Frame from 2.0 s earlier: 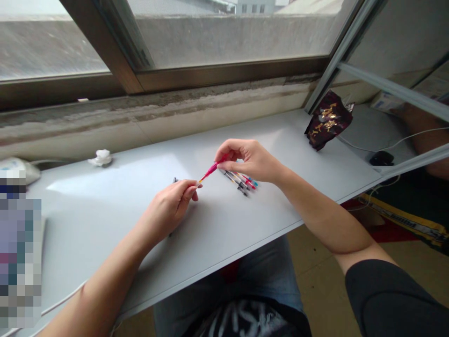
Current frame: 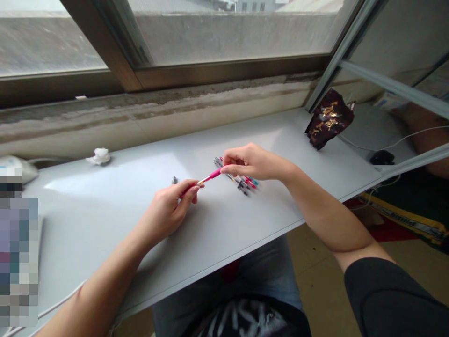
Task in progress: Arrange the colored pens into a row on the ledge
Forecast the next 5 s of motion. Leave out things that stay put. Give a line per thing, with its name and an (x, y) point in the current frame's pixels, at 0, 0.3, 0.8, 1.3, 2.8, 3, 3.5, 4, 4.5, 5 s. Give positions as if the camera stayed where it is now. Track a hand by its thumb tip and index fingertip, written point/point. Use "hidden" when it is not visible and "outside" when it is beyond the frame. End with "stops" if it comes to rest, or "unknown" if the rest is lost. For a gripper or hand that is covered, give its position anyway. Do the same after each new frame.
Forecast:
pink gel pen: (203, 181) (203, 178) (218, 194) (216, 196) (216, 193) (216, 194) (217, 192) (225, 181) (227, 181) (217, 186)
black gel pen with gray grip: (175, 183) (175, 183) (175, 183) (175, 183) (175, 183) (175, 183) (175, 183) (171, 205) (186, 201) (190, 197)
black gel pen with gray grip: (234, 181) (234, 181) (234, 181) (234, 181) (234, 181) hidden hidden hidden (231, 178) (222, 182)
black gel pen with gray grip: (239, 180) (239, 180) hidden hidden hidden hidden hidden hidden (235, 177) (227, 179)
pink gel pen: (246, 181) (246, 181) (246, 181) (246, 181) hidden hidden hidden (230, 166) (238, 175) (232, 177)
turquoise gel pen: (252, 180) (252, 180) (252, 180) hidden hidden hidden hidden hidden (238, 167) (237, 174)
left hand: (197, 189)/(202, 189) (193, 188)/(198, 182) (224, 232)/(227, 215) (223, 231)/(219, 221) (221, 223)/(217, 222) (222, 225)/(216, 224) (226, 229)/(231, 213) (181, 189)/(172, 181) (194, 186)/(187, 175) (200, 188)/(192, 177)
right hand: (218, 170)/(231, 174) (212, 165)/(239, 177) (206, 168)/(225, 176) (206, 169)/(226, 177) (206, 172)/(226, 175) (206, 174)/(226, 176) (204, 184)/(216, 179) (213, 177)/(214, 165) (219, 171)/(226, 158) (222, 170)/(230, 158)

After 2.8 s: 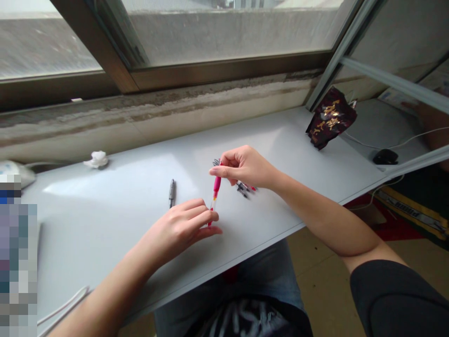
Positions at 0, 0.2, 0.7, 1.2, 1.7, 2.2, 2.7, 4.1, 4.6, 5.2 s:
pink gel pen: (215, 197) (215, 197) (215, 195) (225, 183) (227, 183) (215, 189) stops
black gel pen with gray grip: (172, 199) (172, 199) (172, 199) (170, 209) (184, 205) (188, 201) (190, 191) (205, 192) (200, 186) (204, 176)
black gel pen with gray grip: (241, 190) hidden hidden hidden (232, 180) (219, 187) stops
black gel pen with gray grip: hidden hidden hidden hidden (235, 179) (227, 181) (225, 183) stops
pink gel pen: hidden hidden hidden (230, 169) (238, 176) (232, 179) (230, 181) stops
turquoise gel pen: hidden hidden hidden hidden (238, 168) (237, 175) (236, 180) stops
left hand: (220, 227)/(216, 226) (221, 229)/(215, 228) (226, 233)/(230, 216) (180, 192)/(171, 183) (193, 189)/(185, 178) (198, 191)/(191, 180) (198, 189)/(190, 179) (199, 194)/(201, 213) (194, 189)/(197, 202) (197, 191)/(199, 195)
right hand: (204, 175)/(224, 178) (204, 178)/(224, 179) (202, 188)/(215, 182) (212, 179)/(213, 167) (218, 173)/(226, 159) (221, 172)/(229, 159) (219, 179)/(224, 166) (211, 195)/(224, 188) (217, 179)/(216, 171) (221, 151)/(222, 146)

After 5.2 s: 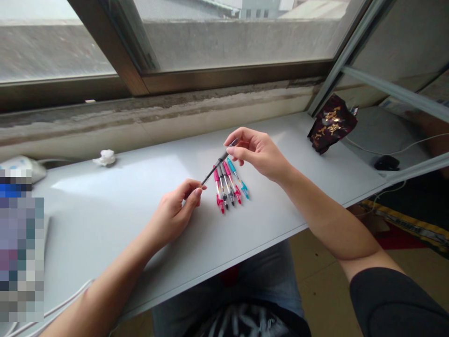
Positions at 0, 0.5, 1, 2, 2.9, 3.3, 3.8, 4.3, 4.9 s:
pink gel pen: (219, 189) (219, 189) (219, 189) (219, 189) (219, 189) (219, 189) (219, 189) (219, 189) (202, 187)
black gel pen with gray grip: (209, 175) (203, 188) (202, 184) (220, 196) (207, 186) (203, 182) (201, 183) (202, 187) (197, 187)
black gel pen with gray grip: (223, 186) (223, 186) (223, 186) (223, 186) (223, 186) (223, 186) (223, 186) (220, 186) (208, 187)
black gel pen with gray grip: (228, 184) (228, 184) (228, 184) (228, 184) (228, 184) (228, 184) (228, 184) (223, 183) (212, 186)
pink gel pen: (233, 183) (233, 183) (233, 183) (233, 183) (233, 183) (233, 183) (230, 181) (229, 182) (216, 189)
turquoise gel pen: (239, 178) (239, 178) (239, 178) (239, 178) (238, 179) (240, 182) (237, 180) (234, 180) (223, 189)
left hand: (201, 191)/(203, 195) (202, 191)/(204, 197) (201, 190)/(203, 195) (224, 229)/(234, 215) (219, 217)/(218, 215) (218, 211)/(214, 210) (216, 210)/(213, 210) (217, 213)/(216, 206) (215, 208)/(220, 197)
right hand: (226, 152)/(227, 148) (215, 169)/(227, 173) (218, 166)/(231, 172) (211, 162)/(234, 176) (231, 170)/(243, 174) (235, 178)/(244, 181) (234, 177)/(241, 182) (231, 176)/(238, 182) (220, 183)/(228, 189)

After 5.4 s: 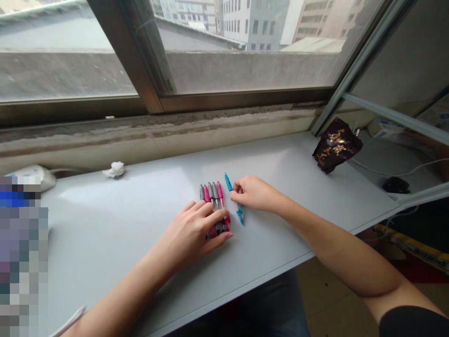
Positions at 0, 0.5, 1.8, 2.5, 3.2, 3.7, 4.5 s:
black gel pen with gray grip: (203, 200) (207, 212) stops
turquoise gel pen: (234, 198) (226, 194) (213, 191) (215, 192) (219, 186) (213, 194) (215, 198)
left hand: (227, 231)/(228, 216) (225, 223)/(219, 216) (197, 202)/(192, 213) (200, 201)/(200, 209) (205, 205)/(206, 212) (205, 206)/(207, 208) (207, 210)/(208, 206)
right hand: (232, 197)/(237, 202) (224, 196)/(225, 194) (221, 198)/(229, 192) (227, 176)/(236, 180) (235, 165)/(238, 156) (228, 182)/(231, 176) (225, 183)/(245, 193)

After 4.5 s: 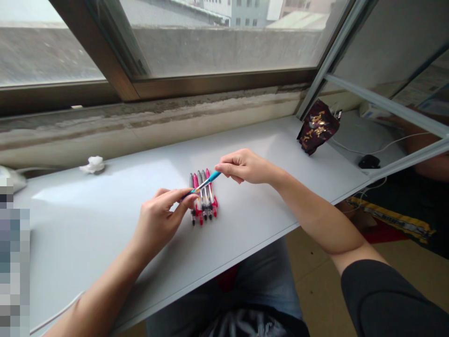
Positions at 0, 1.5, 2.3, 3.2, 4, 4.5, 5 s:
pink gel pen: (198, 199) (198, 199) (198, 199) (198, 199) (198, 199) (196, 188) (191, 201)
black gel pen with gray grip: (192, 200) (192, 200) (192, 200) (192, 200) (192, 200) (185, 185) (181, 197)
pink gel pen: (212, 194) (212, 194) (212, 194) (212, 194) (212, 194) (210, 188) (219, 171)
turquoise gel pen: (202, 185) (216, 194) (215, 192) (214, 196) (236, 182) stops
left hand: (195, 197)/(197, 193) (221, 228)/(222, 212) (219, 221)/(219, 215) (221, 227)/(221, 215) (219, 216)/(220, 201) (213, 205)/(214, 205) (195, 196)/(197, 194)
right hand: (210, 170)/(231, 178) (202, 176)/(222, 181) (208, 172)/(223, 181) (207, 174)/(222, 183) (228, 164)/(238, 171) (204, 191)/(223, 196) (210, 146)/(217, 173)

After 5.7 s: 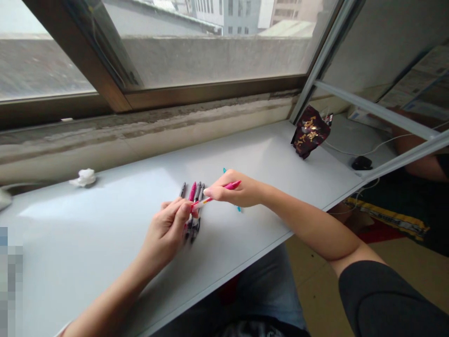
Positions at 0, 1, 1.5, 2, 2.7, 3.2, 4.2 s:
pink gel pen: (212, 197) (196, 193) (191, 188) (190, 189) (201, 184) (203, 183) (208, 178)
left hand: (189, 203)/(195, 221) (178, 199)/(181, 216) (177, 196)/(183, 207) (178, 197)/(186, 202) (189, 203)/(193, 205) (188, 204)/(193, 205) (192, 204)/(194, 204)
right hand: (199, 196)/(231, 195) (206, 193)/(209, 188) (205, 183)/(212, 174) (206, 166)/(216, 173) (221, 157)/(219, 156) (221, 155)/(219, 154) (223, 151)/(222, 149)

